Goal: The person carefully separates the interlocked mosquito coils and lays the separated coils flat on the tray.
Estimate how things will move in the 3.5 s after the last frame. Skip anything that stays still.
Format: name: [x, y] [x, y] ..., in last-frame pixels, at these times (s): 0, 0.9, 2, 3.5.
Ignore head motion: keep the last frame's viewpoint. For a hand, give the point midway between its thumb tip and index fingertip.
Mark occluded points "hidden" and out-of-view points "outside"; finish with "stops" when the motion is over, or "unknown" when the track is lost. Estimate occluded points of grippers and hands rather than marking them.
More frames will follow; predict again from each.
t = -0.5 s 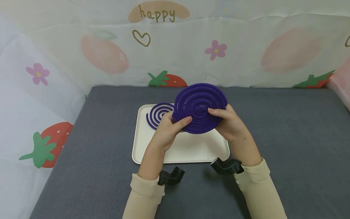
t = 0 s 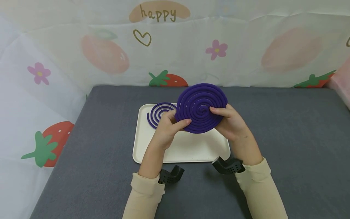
purple spiral mosquito coil: [201, 109] [201, 110] [197, 106] [193, 109]
purple spiral mosquito coil: [202, 108] [202, 110] [198, 105] [195, 109]
right hand: [201, 104] [201, 106] [210, 106] [209, 107]

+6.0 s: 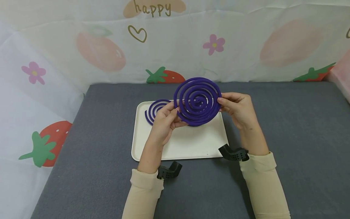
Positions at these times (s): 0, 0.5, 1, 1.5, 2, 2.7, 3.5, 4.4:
purple spiral mosquito coil: [198, 103] [195, 107] [194, 107] [193, 106] [190, 105] [187, 103] [163, 126] [159, 143]
purple spiral mosquito coil: [197, 101] [194, 106] [194, 106] [194, 106] [197, 107] [195, 105] [203, 121] [200, 141]
left hand: [181, 106] [185, 110] [184, 110] [183, 109] [180, 109] [178, 107] [158, 125] [151, 138]
right hand: [214, 98] [210, 100] [209, 101] [209, 100] [210, 100] [208, 99] [214, 114] [209, 130]

